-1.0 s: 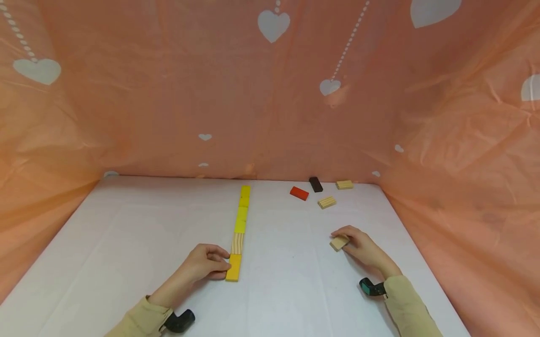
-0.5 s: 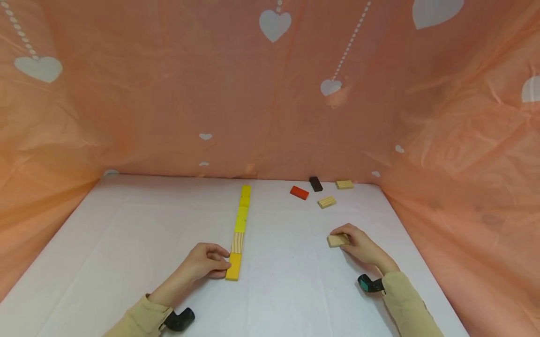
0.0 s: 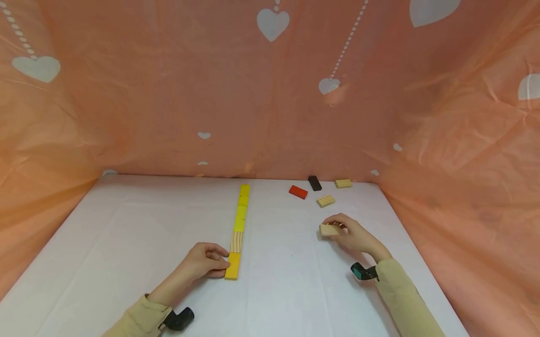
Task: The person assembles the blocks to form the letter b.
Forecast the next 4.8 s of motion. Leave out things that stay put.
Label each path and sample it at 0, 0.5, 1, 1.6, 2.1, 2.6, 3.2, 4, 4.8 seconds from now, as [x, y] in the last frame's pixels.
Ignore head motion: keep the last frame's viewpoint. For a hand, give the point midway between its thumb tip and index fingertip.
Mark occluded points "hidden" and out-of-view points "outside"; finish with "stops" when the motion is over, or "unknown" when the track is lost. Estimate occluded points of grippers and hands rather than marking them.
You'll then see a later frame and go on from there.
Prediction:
plain light wooden block: [329, 230] [310, 218] [289, 218] [265, 221] [258, 222] stops
right hand: [324, 231] [304, 221] [282, 220] [259, 223] [252, 224] stops

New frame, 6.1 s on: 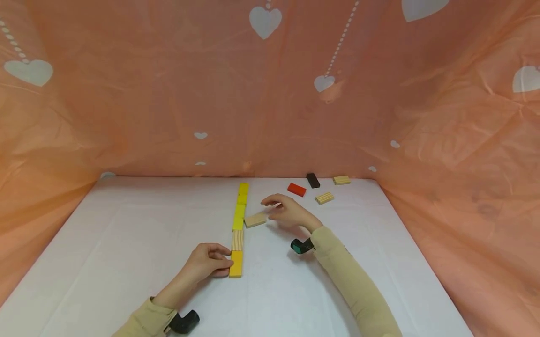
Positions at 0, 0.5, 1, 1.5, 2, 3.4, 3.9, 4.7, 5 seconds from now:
striped wooden block: [324, 198] [324, 198] [324, 198] [323, 198] [322, 197] [302, 208] [286, 214] [276, 214] [276, 215]
right hand: [262, 210] [293, 193] [315, 197] [319, 198] [316, 199] [294, 211] [278, 216] [268, 216] [267, 217]

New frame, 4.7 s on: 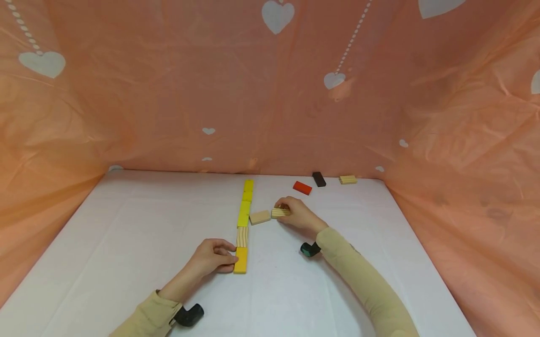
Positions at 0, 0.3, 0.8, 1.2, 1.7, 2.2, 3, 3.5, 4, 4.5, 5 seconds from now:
right hand: [273, 214] [272, 215] [276, 216] [280, 216] [280, 216] [280, 217] [290, 199] [298, 189] stops

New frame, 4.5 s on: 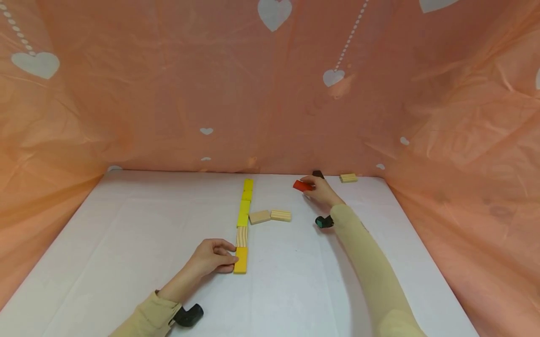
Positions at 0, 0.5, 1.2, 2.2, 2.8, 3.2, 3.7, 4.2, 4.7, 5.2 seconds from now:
red block: [302, 186] [301, 187] [301, 189] [301, 217] [296, 229] [297, 229] [294, 231] stops
right hand: [299, 187] [298, 186] [298, 188] [300, 213] [293, 224] [293, 224] [291, 227] stops

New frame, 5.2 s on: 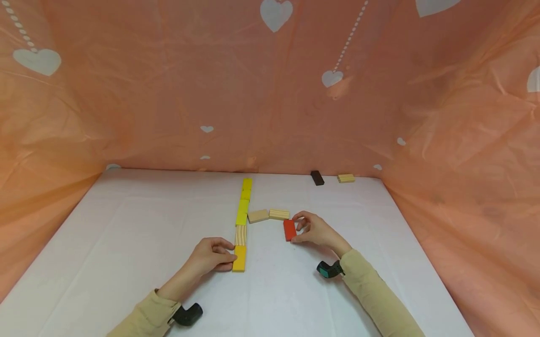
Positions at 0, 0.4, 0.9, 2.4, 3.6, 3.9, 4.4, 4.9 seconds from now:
right hand: [288, 231] [288, 230] [287, 229] [314, 187] [314, 176] [315, 177] [314, 185] [309, 187]

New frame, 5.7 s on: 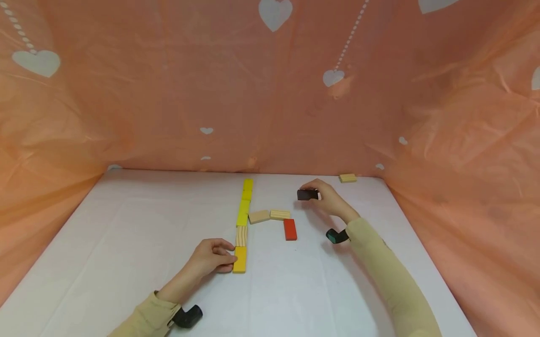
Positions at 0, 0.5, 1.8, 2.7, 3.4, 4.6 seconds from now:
black block: [307, 195] [290, 216] [261, 258] [258, 262] stops
right hand: [303, 195] [284, 217] [255, 260] stops

